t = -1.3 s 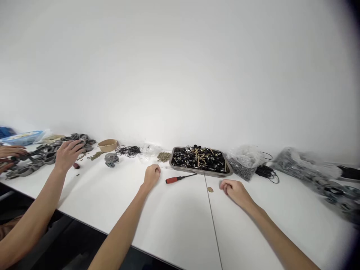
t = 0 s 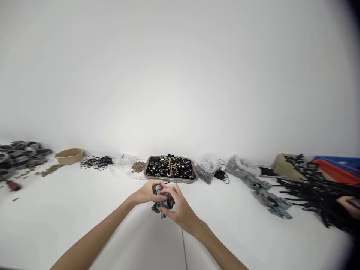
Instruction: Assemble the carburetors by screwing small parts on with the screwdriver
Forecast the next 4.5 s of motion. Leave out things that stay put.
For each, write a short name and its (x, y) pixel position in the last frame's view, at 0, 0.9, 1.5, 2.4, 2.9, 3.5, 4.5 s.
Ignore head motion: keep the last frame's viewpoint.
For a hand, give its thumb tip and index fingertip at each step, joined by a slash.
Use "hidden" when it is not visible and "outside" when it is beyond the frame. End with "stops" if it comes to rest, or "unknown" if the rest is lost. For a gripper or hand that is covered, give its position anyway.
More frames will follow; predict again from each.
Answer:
gray metal carburetor body: (163, 201) (167, 214) stops
brass shaft with black lever: hidden hidden hidden hidden hidden (165, 183) (159, 188)
left hand: (165, 198)/(165, 191) (163, 193)/(166, 196) (160, 183)/(163, 191) (150, 172)/(146, 175) (148, 173)/(146, 174) (153, 175)/(152, 176) (159, 180)/(157, 181)
right hand: (160, 207)/(160, 193) (172, 162)/(172, 164) (174, 169)/(170, 166) (154, 173)/(151, 173) (159, 165)/(156, 162) (164, 180)/(165, 183) (161, 187)/(162, 186)

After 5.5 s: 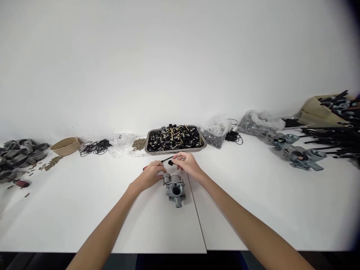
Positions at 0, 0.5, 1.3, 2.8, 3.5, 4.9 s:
brass shaft with black lever: (171, 162) (169, 165) (161, 168) (153, 189) (164, 195) (162, 194)
left hand: (161, 175)/(167, 176) (157, 175)/(163, 172) (160, 160)/(157, 159) (156, 187)/(151, 191) (163, 197)/(164, 197) (159, 193)/(160, 191)
right hand: (172, 160)/(173, 160) (171, 161)/(172, 162) (164, 167)/(165, 165) (163, 165)/(162, 177) (162, 168)/(163, 178) (161, 170)/(162, 180)

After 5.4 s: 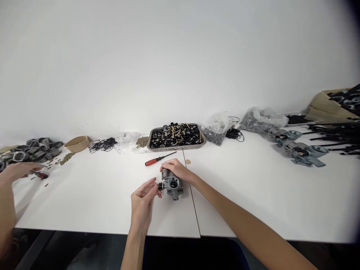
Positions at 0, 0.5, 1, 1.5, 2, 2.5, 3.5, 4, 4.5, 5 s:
red-handled screwdriver: (158, 159) (158, 159) (158, 159) (158, 159) (158, 159) (157, 159) (119, 148) (120, 147) stops
round brass throttle plate: (188, 161) (188, 161) (188, 161) (188, 161) (188, 161) (188, 161) (188, 162) (190, 161) (180, 165) (175, 181)
left hand: (158, 185)/(157, 182) (160, 183)/(163, 189) (163, 188)/(165, 186) (168, 196)/(165, 184) (155, 173)/(157, 168) (155, 161)/(154, 159) (117, 142)/(116, 146) (119, 143)/(118, 146) stops
right hand: (161, 164)/(162, 173) (162, 164)/(162, 172) (162, 164)/(162, 173) (162, 165)/(163, 173) (162, 165)/(162, 173) (162, 165)/(163, 173) (187, 161)/(188, 161) (189, 161)/(192, 161) (177, 161)/(178, 162) (173, 177)/(172, 178)

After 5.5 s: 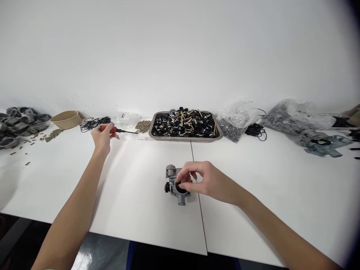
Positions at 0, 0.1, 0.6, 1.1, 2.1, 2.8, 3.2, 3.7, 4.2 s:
red-handled screwdriver: (116, 130) (116, 130) (115, 129) (122, 126) (161, 141) (162, 142) (164, 145) stops
left hand: (114, 125)/(113, 127) (114, 125)/(113, 127) (113, 123)/(111, 126) (115, 116)/(114, 125) (158, 138)/(158, 139) (157, 137)/(160, 139) (158, 137)/(160, 141) (159, 137)/(160, 142) (161, 138)/(160, 143)
right hand: (181, 185)/(179, 185) (181, 184)/(177, 183) (182, 164)/(177, 164) (185, 159)/(181, 159) (194, 157)/(190, 156) (190, 155)/(190, 150) (188, 156)/(187, 151) (189, 155)/(189, 157) (190, 157)/(189, 159)

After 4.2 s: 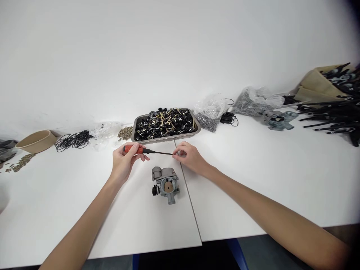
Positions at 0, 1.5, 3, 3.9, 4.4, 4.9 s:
red-handled screwdriver: (145, 151) (144, 137) (88, 139) (119, 148) (139, 151) (145, 153)
left hand: (139, 143)/(141, 148) (154, 126)/(149, 133) (102, 117)/(107, 139) (137, 135)/(134, 146) (158, 142)/(153, 152) (168, 146)/(160, 154)
right hand: (174, 156)/(174, 157) (167, 160)/(171, 160) (170, 200)/(170, 197) (161, 200)/(152, 193) (160, 202)/(152, 193) (161, 204)/(152, 192)

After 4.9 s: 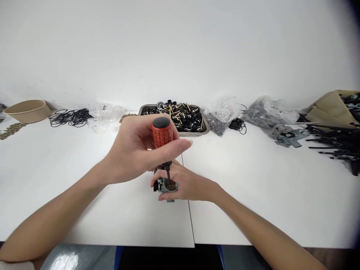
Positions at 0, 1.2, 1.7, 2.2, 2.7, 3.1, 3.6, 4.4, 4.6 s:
gray metal carburetor body: (167, 185) (168, 186) (168, 185) (168, 184) (168, 184) (168, 183) (168, 185) (162, 162) (158, 164)
red-handled screwdriver: (165, 147) (174, 162) (174, 166) (184, 158) (184, 158) (179, 152) (179, 159) (157, 136) (149, 140)
round brass throttle plate: (170, 184) (170, 184) (171, 184) (171, 184) (171, 184) (171, 183) (170, 184) (165, 163) (161, 166)
brass shaft with black lever: (156, 186) (156, 186) (156, 185) (156, 185) (155, 185) (156, 184) (156, 185) (151, 165) (147, 167)
left hand: (196, 144)/(182, 151) (179, 178)/(210, 165) (182, 173)/(213, 168) (202, 158)/(230, 144) (193, 155)/(218, 136) (183, 147)/(215, 128) (185, 154)/(214, 144) (167, 125)/(194, 83) (163, 129)/(179, 121)
right hand: (160, 200)/(153, 187) (164, 193)/(152, 186) (165, 192)/(154, 188) (165, 192)/(154, 188) (165, 192)/(154, 188) (165, 192)/(153, 188) (164, 195)/(152, 182) (159, 175)/(150, 147) (156, 178)/(147, 150)

